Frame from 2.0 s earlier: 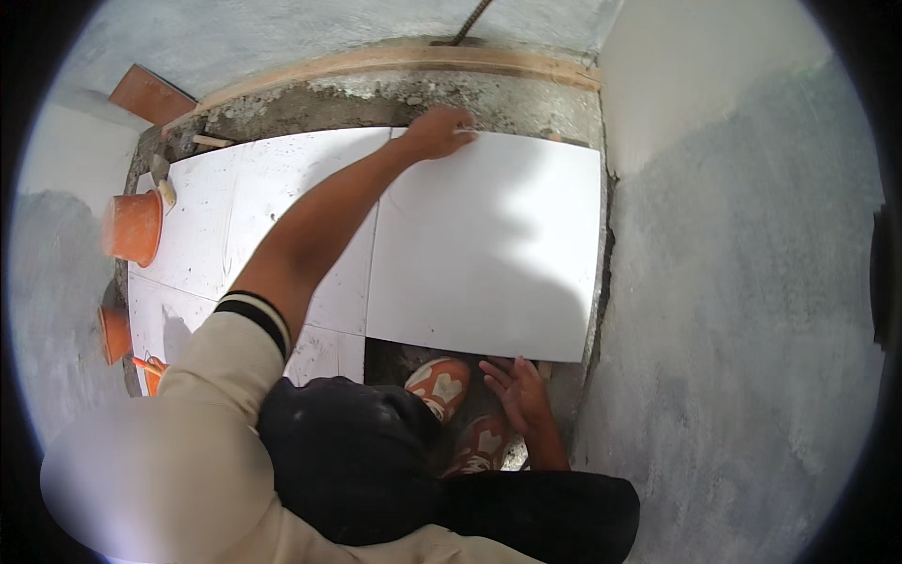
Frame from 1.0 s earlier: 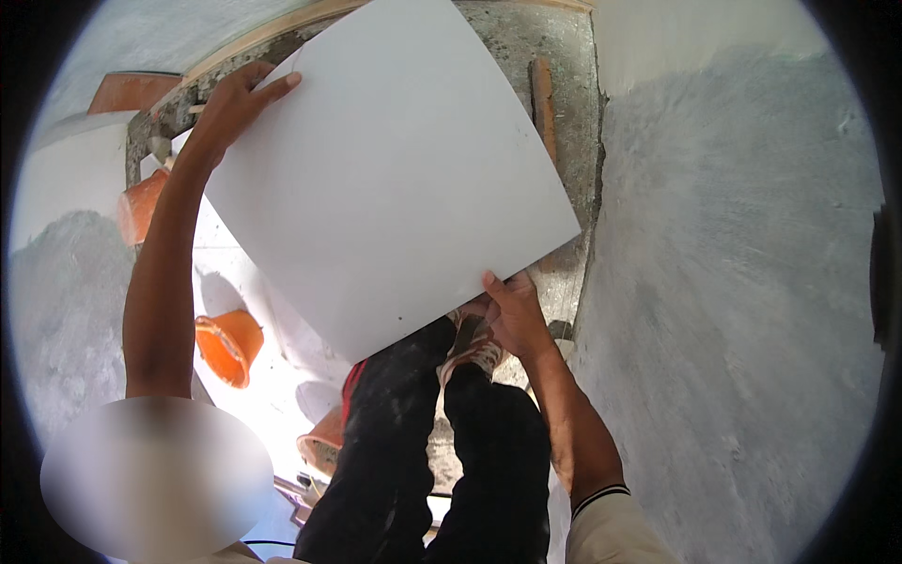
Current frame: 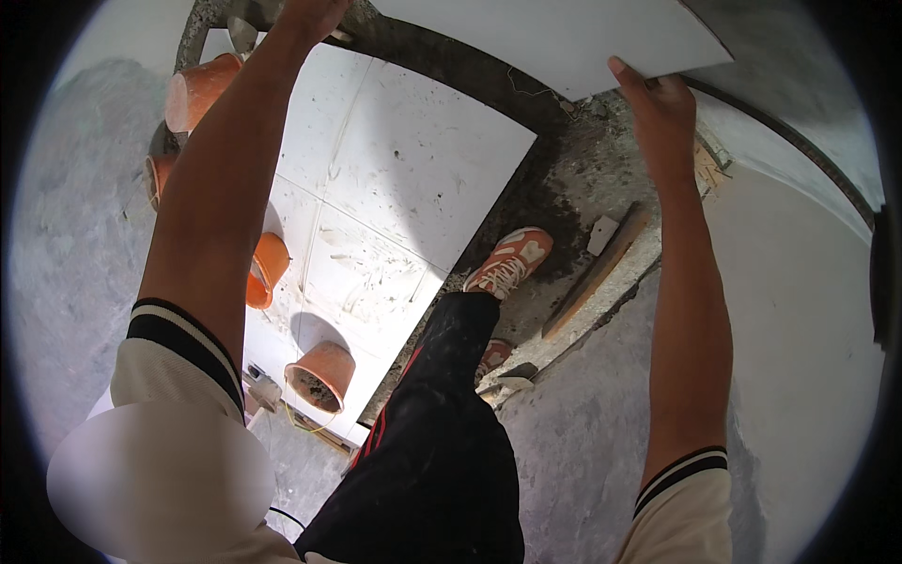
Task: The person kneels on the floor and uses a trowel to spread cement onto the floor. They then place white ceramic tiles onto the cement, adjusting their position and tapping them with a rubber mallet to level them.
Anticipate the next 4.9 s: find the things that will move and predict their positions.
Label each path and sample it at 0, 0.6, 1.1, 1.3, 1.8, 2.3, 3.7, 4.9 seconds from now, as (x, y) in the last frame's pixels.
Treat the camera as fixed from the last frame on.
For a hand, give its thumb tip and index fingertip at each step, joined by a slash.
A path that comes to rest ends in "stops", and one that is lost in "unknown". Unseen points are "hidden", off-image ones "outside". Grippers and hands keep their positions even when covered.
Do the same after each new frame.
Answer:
large white ceramic tile: (557, 25) (533, 43) (555, 72) (532, 4) stops
wooden screed board: (598, 269) (598, 269) (598, 269) (598, 269) (602, 260) (583, 249) (385, 190) (418, 189)
trowel with wooden handle: (509, 382) (509, 382) (509, 382) (509, 382) (509, 382) (509, 382) (510, 385) (486, 386)
small white tile offcut: (602, 234) (602, 234) (602, 234) (602, 234) (602, 234) (602, 234) (602, 234) (587, 246)
left hand: outside outside outside outside (443, 148)/(450, 129) (589, 288)/(572, 225) (334, 123)/(325, 139) (582, 250)/(582, 227)
right hand: (615, 61)/(617, 57) (570, 31)/(578, 28) (590, 33)/(605, 18) (564, 183)/(566, 185) (570, 289)/(583, 294) (561, 301)/(578, 290) (526, 361)/(522, 361) (474, 394)/(472, 395)

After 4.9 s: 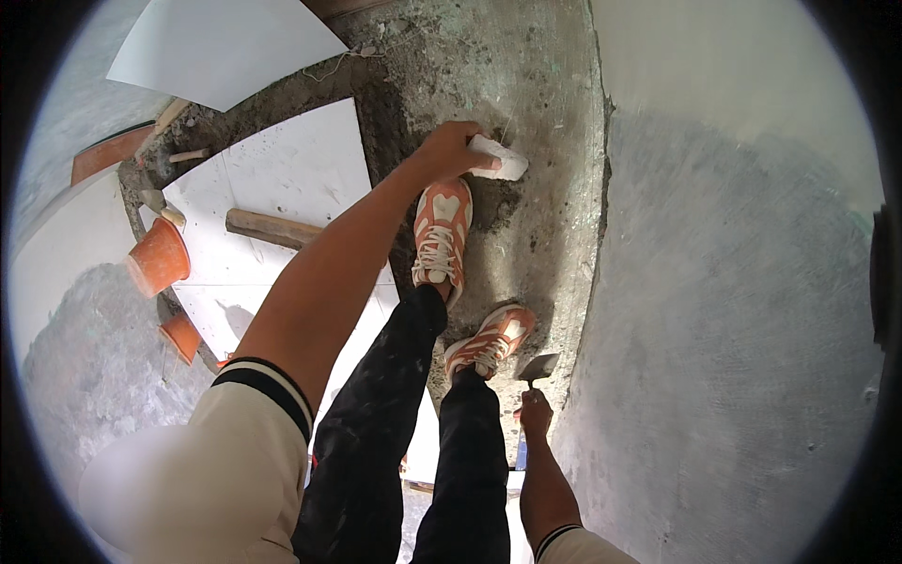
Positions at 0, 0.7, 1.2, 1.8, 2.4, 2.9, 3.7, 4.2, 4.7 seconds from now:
trowel with wooden handle: (534, 378) (533, 351) (526, 315) (512, 148) (478, 109) stops
small white tile offcut: (499, 159) outside outside hidden hidden hidden hidden hidden hidden
left hand: (494, 167)/(484, 145) outside outside outside (471, 207)/(487, 207) (540, 280)/(542, 266) (539, 266)/(545, 251) (528, 235)/(537, 224) (538, 236)/(548, 225)
right hand: (524, 394)/(524, 394) (522, 366)/(524, 366) (514, 335)/(520, 337) (503, 179)/(519, 180) (566, 80)/(569, 90) (596, 58)/(602, 59) outside outside outside

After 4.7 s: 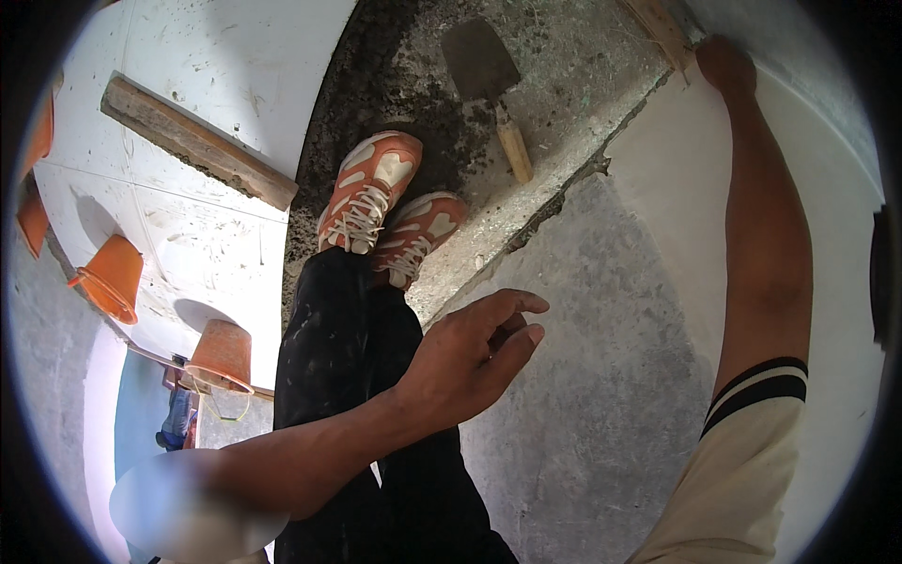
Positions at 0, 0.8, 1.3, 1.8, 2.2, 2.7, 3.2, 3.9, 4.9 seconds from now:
trowel with wooden handle: (493, 93) (493, 93) (493, 93) (495, 89) (534, 124) (747, 277) (470, 465) (158, 494) (277, 504)
left hand: (535, 337)/(535, 313) (521, 335)/(521, 310) (505, 328)/(504, 303) (364, 365)/(353, 318) (315, 418)/(305, 376) (184, 432)/(193, 407) outside/(301, 544) (370, 501)/(389, 480) (347, 463)/(353, 453)
right hand: (707, 47)/(712, 45) (704, 41)/(712, 45) (707, 48)/(709, 51) (500, 139)/(526, 127) (555, 197)/(572, 189) (737, 308)/(739, 291) unknown

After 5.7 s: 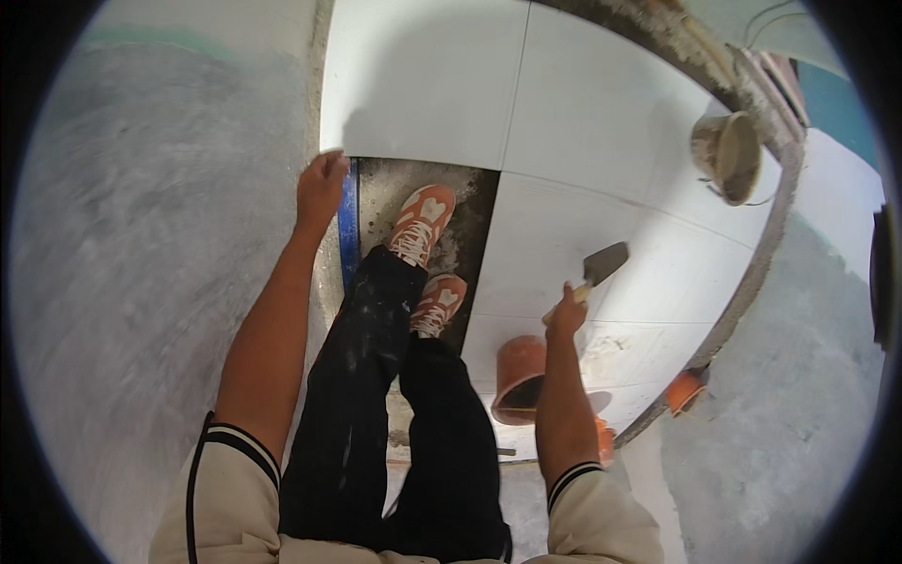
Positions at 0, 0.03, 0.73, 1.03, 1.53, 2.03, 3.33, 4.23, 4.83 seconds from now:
trowel with wooden handle: (593, 275) (592, 270) (596, 259) stops
large white ceramic tile: (420, 73) (420, 73) (420, 73) (420, 73) (424, 66) (424, 69) (448, 47) (595, 122) (565, 164)
left hand: (342, 162)/(340, 157) (346, 152)/(343, 147) (372, 49)/(369, 36) (361, 50)/(359, 41) (334, 61)/(327, 53) (362, 47)/(356, 35) outside (556, 32)/(557, 47) (509, 98)/(513, 107)
right hand: (568, 287)/(570, 298) (568, 277)/(570, 289) (577, 274)/(587, 290) (629, 260)/(633, 255) (478, 188)/(486, 176) (465, 166)/(462, 174) (507, 145)/(485, 148) (691, 207)/(676, 200) (676, 209)/(661, 203)

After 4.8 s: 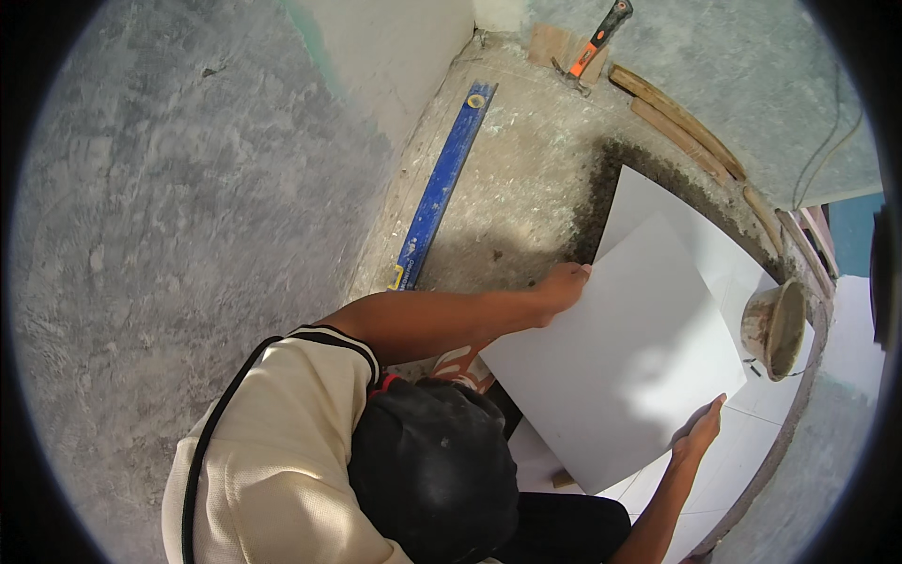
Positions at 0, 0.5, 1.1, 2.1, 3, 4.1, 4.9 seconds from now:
large white ceramic tile: (620, 350) (605, 362) (589, 377) (594, 343) (594, 318) (754, 369) outside
left hand: (588, 267)/(587, 279) (567, 292)/(566, 292) (558, 305)/(560, 301) (573, 259)/(574, 265) (574, 255)/(560, 242) (822, 206)/(803, 183) (617, 141)/(611, 127)
right hand: (725, 396)/(707, 392) (707, 396)/(689, 389) (671, 406)/(662, 417) (670, 395)/(662, 405) (688, 364)/(687, 376) (723, 483)/(724, 459) outside

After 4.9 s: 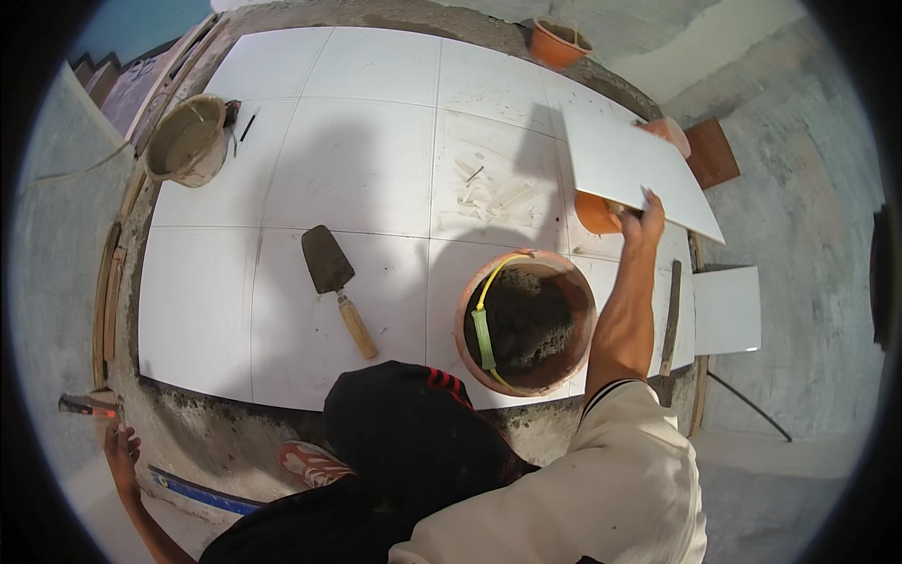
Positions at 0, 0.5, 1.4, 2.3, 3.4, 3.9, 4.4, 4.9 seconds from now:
large white ceramic tile: (637, 172) (629, 197) (630, 196) hidden hidden hidden hidden hidden
blue spirit level: hidden hidden hidden (225, 520) (145, 524) (96, 448) (71, 385) hidden
left hand: (120, 425)/(119, 417) (116, 428)/(109, 411) (177, 442)/(175, 433) (240, 496)/(234, 510) unknown
right hand: (649, 189)/(645, 182) (639, 231)/(630, 225) (629, 240)/(633, 233) (201, 363)/(188, 353) (197, 406)/(189, 395) (193, 402)/(185, 386) (202, 379)/(193, 365) (204, 384)/(195, 373)

